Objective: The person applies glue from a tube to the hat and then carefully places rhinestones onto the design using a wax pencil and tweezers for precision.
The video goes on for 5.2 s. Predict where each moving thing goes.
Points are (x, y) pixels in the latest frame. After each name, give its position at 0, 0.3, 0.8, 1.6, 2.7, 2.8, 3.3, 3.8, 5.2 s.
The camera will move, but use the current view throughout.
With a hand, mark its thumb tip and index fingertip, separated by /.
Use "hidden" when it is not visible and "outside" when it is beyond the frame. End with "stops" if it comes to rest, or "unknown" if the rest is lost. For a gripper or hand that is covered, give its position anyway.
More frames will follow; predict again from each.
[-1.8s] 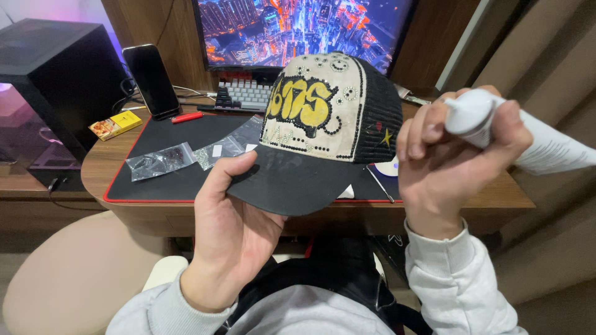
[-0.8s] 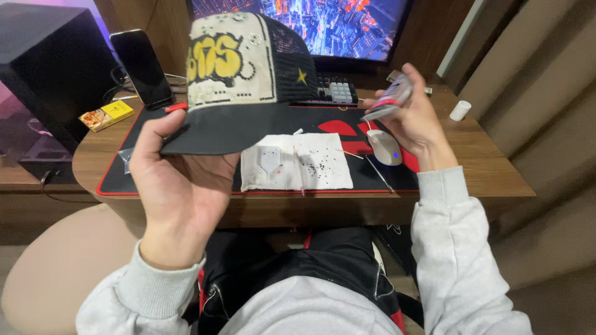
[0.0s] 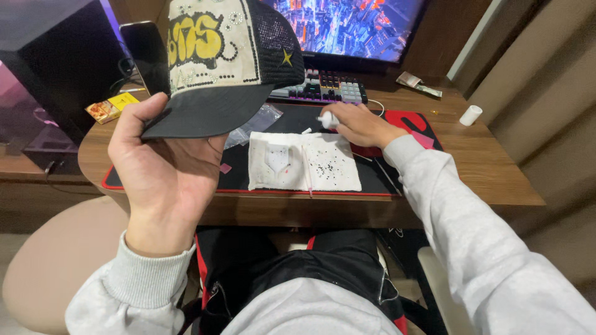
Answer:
black and cream cap with yellow lettering: (223, 67) (224, 65) (215, 62) (187, 54) (268, 96) (282, 102) (326, 134) stops
white glue tube: (333, 119) (340, 132) (352, 130) (357, 133) (357, 133) (357, 133) hidden hidden hidden
cotton swab: (362, 156) (362, 156) (362, 156) (357, 155) (386, 99) (389, 118) (402, 139) (397, 139) (404, 127)
left hand: (162, 97)/(182, 79) (164, 96)/(186, 74) (153, 92)/(176, 72) (116, 87)/(144, 58) (210, 121)/(224, 108) (222, 131)/(234, 115) (254, 167)/(272, 142) stops
right hand: (335, 125)/(322, 119) (348, 128)/(330, 119) (368, 135)/(361, 124) (363, 154)/(360, 157) (390, 106)/(387, 95) (394, 122)/(394, 113) (415, 137)/(418, 140) (407, 136)/(411, 142) (417, 124)/(416, 126)

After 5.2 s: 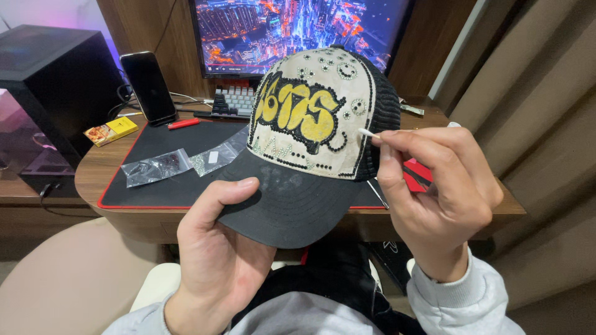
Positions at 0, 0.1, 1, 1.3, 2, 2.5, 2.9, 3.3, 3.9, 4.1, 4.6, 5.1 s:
cotton swab: (375, 136) (375, 135) (369, 146) (368, 146) (375, 137) (377, 136) (380, 138) (371, 143) (376, 137) (375, 136) (375, 140) (370, 146)
left hand: (250, 182)/(265, 160) (251, 184)/(262, 161) (253, 183)/(263, 168) (252, 183)/(264, 165) (253, 184)/(263, 170) (252, 183)/(264, 164) (186, 145)/(258, 123) (181, 146)/(261, 122) (188, 146)/(263, 121) (190, 148)/(266, 122) stops
right hand: (389, 135)/(389, 137) (387, 136)/(387, 135) (383, 143)/(381, 147) (380, 143)/(380, 147) (391, 135)/(386, 141) (393, 134)/(386, 139) (395, 138)/(392, 140) (389, 140)/(384, 143) (394, 134)/(389, 139) (391, 135)/(386, 136) (390, 138)/(387, 140) (384, 145)/(385, 144)

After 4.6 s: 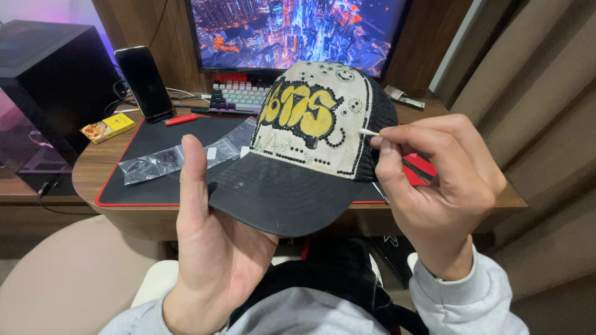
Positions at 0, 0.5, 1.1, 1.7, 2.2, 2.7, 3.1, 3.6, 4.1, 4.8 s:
black and cream cap with yellow lettering: (307, 149) (309, 150) (308, 149) (311, 150) (234, 103) (205, 90) (179, 83) (91, 124) (115, 142) (131, 145)
cotton swab: (375, 134) (371, 140) (370, 141) (376, 130) (398, 93) (344, 162) (347, 163) stops
left hand: (186, 142)/(265, 117) (189, 142)/(265, 117) (191, 143)/(265, 117) (197, 144)/(264, 120) (93, 112)/(199, 85) (43, 103)/(156, 57) (40, 90)/(142, 52) (33, 161)/(64, 156) (72, 170)/(95, 173) (96, 160)/(75, 184)
right hand: (391, 132)/(388, 134) (385, 139)/(386, 139) (387, 138)/(382, 141) (393, 131)/(389, 131) (410, 91)/(403, 92) (342, 155)/(341, 151) (318, 165)/(314, 159) (278, 185)/(275, 158) (285, 172)/(254, 172) (293, 185)/(275, 164)

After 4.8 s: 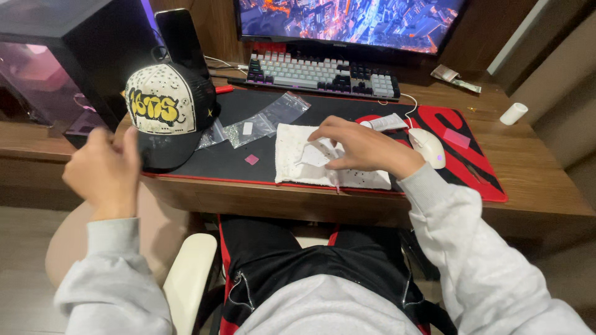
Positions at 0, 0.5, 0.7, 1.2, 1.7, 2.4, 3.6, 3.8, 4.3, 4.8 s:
small white plastic rhinestone tray: (315, 154) (323, 164) (317, 162) (316, 161) hidden hidden hidden hidden (308, 162) (328, 141)
clear zip bag of silver rhinestones: (248, 129) (263, 127) (267, 125) (304, 101) (347, 131) (360, 135) (349, 158) (339, 164) (287, 136) (279, 149)
left hand: (132, 128)/(113, 150) (260, 135)/(249, 128) (257, 132)/(256, 131) (283, 114)/(288, 105) (319, 142)/(329, 134) (341, 146)/(338, 130) (333, 160)/(335, 104) (345, 180)/(344, 123) (298, 141)/(288, 111) (298, 158)/(287, 128)
right hand: (328, 169)/(311, 146) (332, 181)/(324, 154) (321, 179)/(320, 152) (313, 146)/(311, 135) (337, 132)/(332, 140) (331, 134)/(327, 146) (337, 149)/(346, 169) (338, 149)/(341, 164) (315, 176)/(314, 149) (331, 159)/(333, 129)

